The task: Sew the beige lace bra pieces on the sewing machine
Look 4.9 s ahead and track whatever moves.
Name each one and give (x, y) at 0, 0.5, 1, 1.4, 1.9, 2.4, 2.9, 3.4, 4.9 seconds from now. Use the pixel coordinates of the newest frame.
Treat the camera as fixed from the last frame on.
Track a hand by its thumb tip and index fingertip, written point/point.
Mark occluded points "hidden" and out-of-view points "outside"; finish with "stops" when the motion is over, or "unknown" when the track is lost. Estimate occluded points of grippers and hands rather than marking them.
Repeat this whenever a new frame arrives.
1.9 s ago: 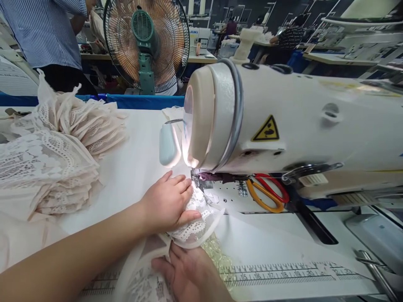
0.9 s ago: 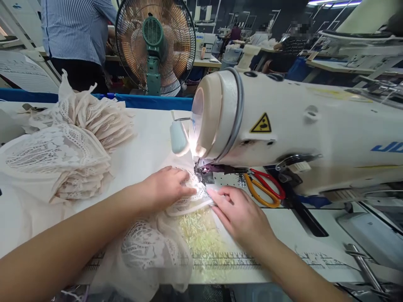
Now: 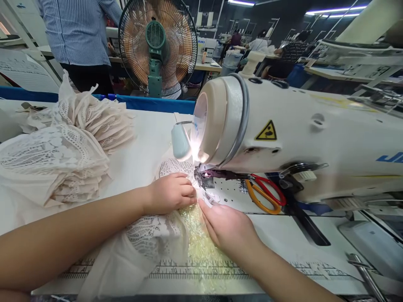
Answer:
beige lace bra piece: (165, 210) (165, 198) (162, 189) (163, 192) (172, 199) (170, 193) (174, 198) (178, 209) (178, 208)
left hand: (191, 202)/(198, 204) (187, 185)/(193, 186) (184, 182)/(188, 183) (188, 186)/(181, 189) (182, 183)/(179, 187) (175, 172)/(187, 167) (178, 165)/(182, 163) (170, 197)/(184, 187) (185, 189)/(187, 184)
right hand: (207, 215)/(199, 200) (208, 215)/(201, 197) (211, 215)/(203, 199) (192, 248)/(183, 220) (201, 215)/(193, 221) (165, 266)/(163, 224) (186, 231)/(180, 222) (199, 223)/(191, 217) (199, 214)/(198, 196)

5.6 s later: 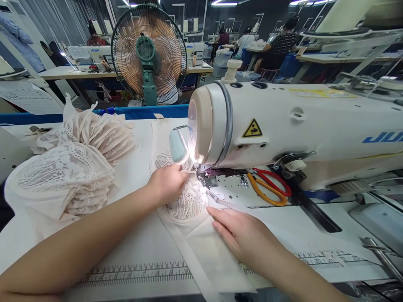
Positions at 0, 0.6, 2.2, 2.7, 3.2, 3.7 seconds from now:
beige lace bra piece: (187, 197) (186, 191) (190, 182) (188, 179) (185, 170) (179, 161)
left hand: (186, 181)/(184, 181) (180, 216)/(180, 171) (214, 234)/(213, 211) (205, 232)/(210, 220) (204, 228)/(207, 214) (195, 201)/(200, 199)
right hand: (217, 219)/(206, 210) (227, 220)/(209, 206) unknown

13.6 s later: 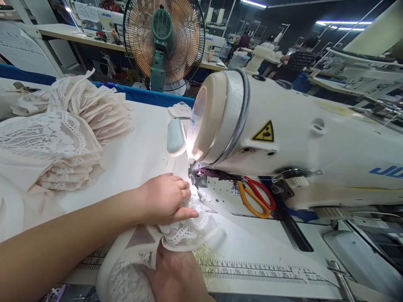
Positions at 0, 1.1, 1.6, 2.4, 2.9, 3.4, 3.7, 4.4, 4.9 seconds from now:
beige lace bra piece: (161, 235) (158, 213) (146, 222) (153, 214) (152, 199) (152, 195) (152, 193) (169, 203) (170, 200)
left hand: (196, 216)/(188, 198) (184, 202)/(178, 182) (177, 202)/(182, 203) (183, 200)/(187, 203) (181, 182)/(189, 183) (175, 177)/(181, 181) (174, 199)/(170, 200) (179, 187)/(176, 186) (182, 180)/(183, 180)
right hand: (166, 263)/(146, 235) (175, 245)/(161, 213) (207, 205)/(197, 199) (197, 213)/(190, 201) (197, 214)/(191, 200) (198, 213)/(191, 202) (205, 223)/(198, 207) (186, 223)/(183, 232) (188, 214)/(183, 214)

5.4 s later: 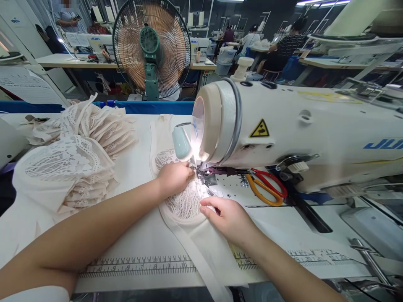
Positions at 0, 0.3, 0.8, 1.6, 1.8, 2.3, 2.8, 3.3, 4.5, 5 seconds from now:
beige lace bra piece: (184, 198) (183, 192) (184, 184) (174, 190) (175, 191) (176, 189) (180, 192) (184, 200) (187, 198) (187, 193)
left hand: (191, 176)/(190, 179) (186, 167)/(184, 161) (174, 138)/(180, 136) (140, 162)/(136, 161) (141, 155)/(135, 154) (148, 145)/(148, 141) (148, 153)/(150, 157) (167, 219)/(170, 215) (160, 211)/(161, 208) (153, 204)/(158, 200)

